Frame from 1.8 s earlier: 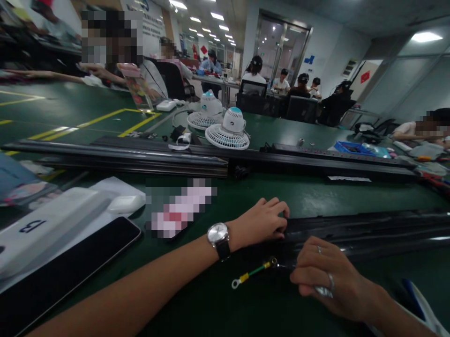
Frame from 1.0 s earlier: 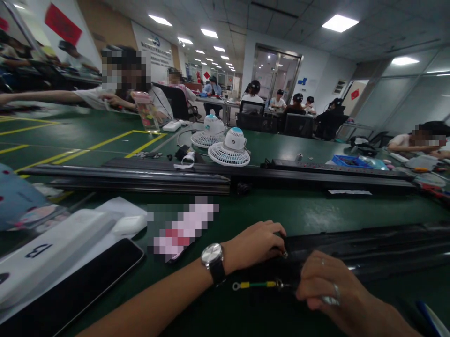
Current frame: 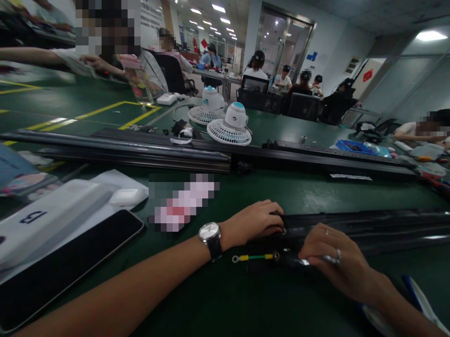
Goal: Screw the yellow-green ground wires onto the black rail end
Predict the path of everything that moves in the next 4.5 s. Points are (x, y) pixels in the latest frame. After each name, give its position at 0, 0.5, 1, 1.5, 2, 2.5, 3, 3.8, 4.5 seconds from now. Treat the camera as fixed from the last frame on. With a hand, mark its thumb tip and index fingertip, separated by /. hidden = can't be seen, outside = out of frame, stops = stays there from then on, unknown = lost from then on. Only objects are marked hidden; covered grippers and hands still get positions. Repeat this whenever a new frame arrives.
small silver screwdriver: (320, 258) (318, 276) (326, 254) (315, 269) (327, 256) (316, 268) (347, 221) (329, 215) (327, 221)
yellow-green ground wire with ring terminals: (256, 256) (256, 256) (256, 256) (256, 256) (256, 256) (256, 256) (256, 256) (272, 254) (283, 253)
left hand: (280, 230)/(284, 230) (281, 230)/(285, 229) (279, 227)/(285, 229) (280, 227)/(285, 228) (279, 227)/(285, 229) (280, 225)/(285, 227) (287, 223)/(294, 225) (284, 243)/(290, 248) (279, 240)/(286, 245)
right hand: (306, 262)/(299, 261) (304, 274)/(300, 274) (307, 258)/(302, 262) (302, 269)/(297, 269) (306, 259)/(301, 263) (304, 269)/(300, 271) (336, 218)/(327, 221) (315, 219)/(314, 218) (314, 223)/(313, 223)

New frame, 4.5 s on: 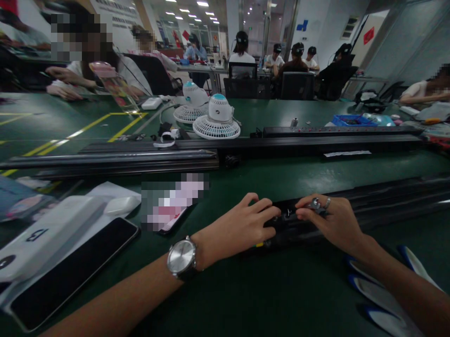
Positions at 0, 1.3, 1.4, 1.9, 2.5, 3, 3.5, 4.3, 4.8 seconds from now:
small silver screwdriver: (311, 206) (310, 210) (310, 210) (303, 208) (298, 206) (294, 205) (298, 204) (298, 208) (295, 208)
left hand: (264, 231)/(272, 234) (266, 245)/(270, 237) (267, 245)/(269, 237) (265, 246)/(268, 240) (264, 248)/(267, 243) (264, 245)/(267, 246) (263, 243)/(266, 245) (258, 247)/(277, 238) (262, 244)/(265, 236)
right hand: (298, 210)/(297, 209) (298, 214)/(296, 212) (298, 214)/(297, 211) (289, 212)/(288, 212) (286, 209)/(285, 212) (284, 209)/(280, 214) (286, 209)/(286, 211) (287, 212)/(282, 214) (283, 212)/(281, 213)

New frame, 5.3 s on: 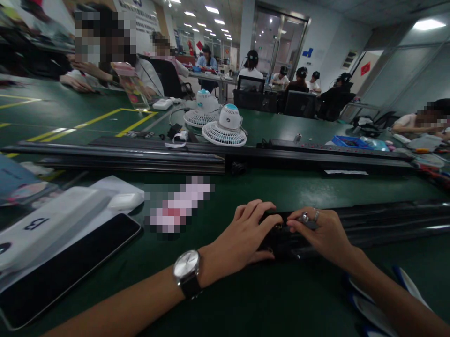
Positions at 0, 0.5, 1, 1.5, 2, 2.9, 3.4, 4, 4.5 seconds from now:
small silver screwdriver: (302, 219) (303, 216) (304, 218) (308, 227) (302, 219) (307, 220) (302, 206) (302, 212) (305, 211)
left hand: (273, 258)/(284, 223) (265, 250)/(282, 213) (275, 259)/(283, 216) (266, 255)/(284, 218) (274, 260)/(281, 217) (267, 252)/(283, 215) (277, 258)/(282, 214) (276, 258)/(281, 217) (268, 255)/(283, 215)
right hand: (289, 222)/(289, 223) (294, 218)/(291, 219) (291, 221)/(290, 222) (295, 227)/(291, 227) (290, 222)/(290, 223) (295, 221)/(292, 222) (290, 210)/(289, 214) (284, 222)/(284, 220) (290, 215)/(289, 217)

